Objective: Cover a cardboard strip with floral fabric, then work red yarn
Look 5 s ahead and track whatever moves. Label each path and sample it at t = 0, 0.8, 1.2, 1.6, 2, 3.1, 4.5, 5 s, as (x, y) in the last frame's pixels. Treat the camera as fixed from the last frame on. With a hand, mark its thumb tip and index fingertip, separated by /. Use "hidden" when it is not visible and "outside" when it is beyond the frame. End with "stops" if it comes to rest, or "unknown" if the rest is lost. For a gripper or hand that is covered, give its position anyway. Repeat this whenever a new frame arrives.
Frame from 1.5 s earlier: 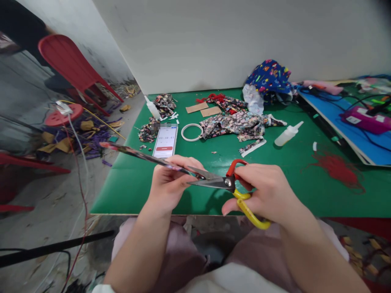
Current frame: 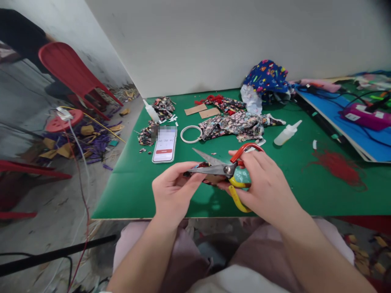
floral fabric-covered cardboard strip: (208, 176) (210, 179) (209, 180) (209, 180) (209, 179) (208, 179) (208, 180) (199, 186)
right hand: (226, 181)/(234, 166) (225, 182)/(234, 170) (221, 184)/(234, 172) (222, 184)/(235, 173) (221, 184)/(235, 173) (218, 188)/(239, 181) (222, 182)/(240, 178) (220, 198)/(243, 175)

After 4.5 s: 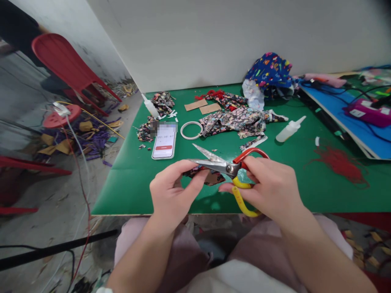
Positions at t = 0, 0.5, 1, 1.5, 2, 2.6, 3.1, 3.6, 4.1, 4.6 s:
red and yellow handled scissors: (230, 169) (237, 165) (234, 170) (244, 165) (244, 169) (253, 152) (253, 150) (252, 150) (251, 148) (250, 146)
floral fabric-covered cardboard strip: (209, 177) (200, 183) (206, 181) (212, 173) (217, 172) (214, 161) (212, 161) (214, 162) (214, 161) (211, 155)
left hand: (203, 171)/(202, 166) (200, 167)/(198, 158) (200, 160)/(197, 151) (196, 156)/(199, 154) (202, 160)/(208, 161) (193, 153)/(196, 154) (185, 145)/(197, 158) (190, 149)/(184, 171) (194, 150)/(185, 171) (186, 148)/(194, 157)
right hand: (224, 178)/(242, 174) (221, 195)/(245, 172) (213, 185)/(219, 183) (225, 172)/(230, 173) (235, 176)/(241, 175) (231, 160)/(236, 159) (230, 159)/(237, 158) (230, 159)/(237, 158) (228, 159)/(238, 158) (225, 156)/(233, 158)

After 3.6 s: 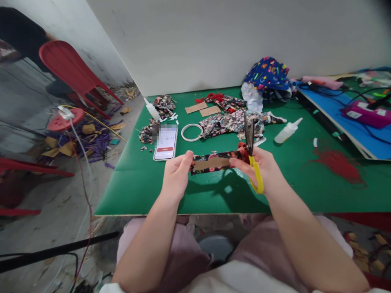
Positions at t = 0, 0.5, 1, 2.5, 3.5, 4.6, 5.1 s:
red and yellow handled scissors: (250, 151) (249, 149) (248, 147) (232, 174) (220, 172) (220, 175) (219, 175)
floral fabric-covered cardboard strip: (214, 163) (213, 162) (210, 156) (195, 174) (205, 178) stops
left hand: (190, 151)/(185, 171) (194, 151)/(185, 171) (186, 149)/(195, 158) (197, 158)/(190, 153) (193, 160)/(193, 160) stops
right hand: (229, 159)/(236, 159) (227, 160)/(237, 159) (224, 156)/(232, 159) (209, 185)/(216, 175) (205, 202)/(222, 178) (204, 196)/(229, 187) (206, 193)/(233, 189)

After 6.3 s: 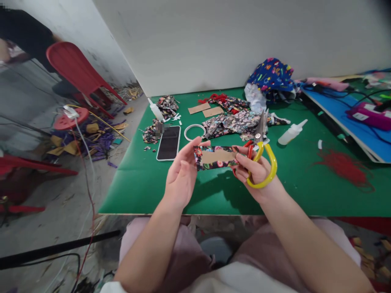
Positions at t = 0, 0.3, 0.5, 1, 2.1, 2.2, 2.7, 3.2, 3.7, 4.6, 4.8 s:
red and yellow handled scissors: hidden hidden hidden hidden hidden hidden (290, 152) (300, 157) (321, 158) (307, 162) (336, 165)
floral fabric-covered cardboard strip: (216, 157) (215, 157) (219, 154) (219, 152) (214, 156) (213, 156) (220, 184) (207, 148) stops
left hand: (185, 160)/(198, 140) (189, 161)/(199, 141) (190, 159)/(191, 142) (185, 154)/(189, 140) (192, 151)/(195, 147) (192, 150)/(196, 149) (219, 162)/(219, 163) (233, 155)/(229, 151) (242, 178)/(240, 162) (208, 159)/(219, 148) (209, 151)/(217, 143)
right hand: (236, 155)/(236, 150) (238, 154)/(240, 147) (240, 153)/(245, 147) (241, 152)/(246, 146) (231, 157)/(235, 152) (229, 158)/(233, 153) (284, 166)/(285, 159) (290, 166)/(290, 159) (291, 164)/(290, 157) (266, 161)/(261, 156) (280, 155)/(276, 149)

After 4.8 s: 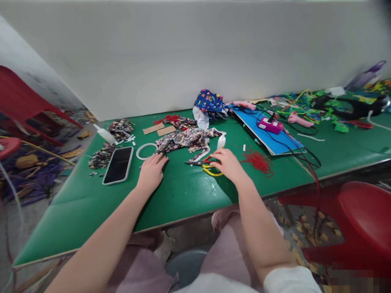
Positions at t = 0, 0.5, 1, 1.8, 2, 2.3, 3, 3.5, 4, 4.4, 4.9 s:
bunch of red yarn: (258, 162) (255, 159) (266, 151) (246, 171) (235, 174) (237, 174) (216, 182) (199, 179) (190, 179) (192, 177) (187, 181)
left hand: (159, 167)/(168, 159) (177, 170)/(184, 165) (189, 177)/(197, 174) (207, 176)/(209, 169) (207, 175)/(209, 168) (234, 186)/(237, 176) (212, 182)/(217, 184) (195, 176)/(200, 167) (184, 176)/(188, 165) (179, 175)/(183, 168) (179, 176)/(182, 169)
right hand: (213, 161)/(211, 156) (255, 161)/(256, 158) (272, 146)/(271, 144) (245, 172)/(244, 171) (241, 162)/(241, 159) (249, 147)/(251, 145) (265, 138)/(264, 137) (207, 173)/(203, 169) (195, 175)/(194, 176) (207, 165)/(208, 165) (189, 193)/(186, 175)

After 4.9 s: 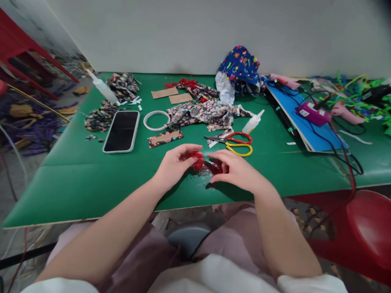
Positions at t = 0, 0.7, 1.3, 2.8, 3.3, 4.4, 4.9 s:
bunch of red yarn: (205, 164) (227, 168) (220, 169) (201, 170) (202, 171) (208, 164) (209, 164)
left hand: (199, 158)/(201, 149) (186, 152)/(192, 148) (193, 162)/(201, 155) (190, 153)/(195, 151) (197, 169)/(198, 163) (212, 135)/(214, 131) (191, 168)/(190, 158)
right hand: (210, 180)/(206, 158) (235, 168)/(231, 162) (237, 159)/(234, 160) (219, 166)/(218, 168) (207, 178)/(205, 171) (213, 139)/(213, 137) (219, 156)/(218, 147)

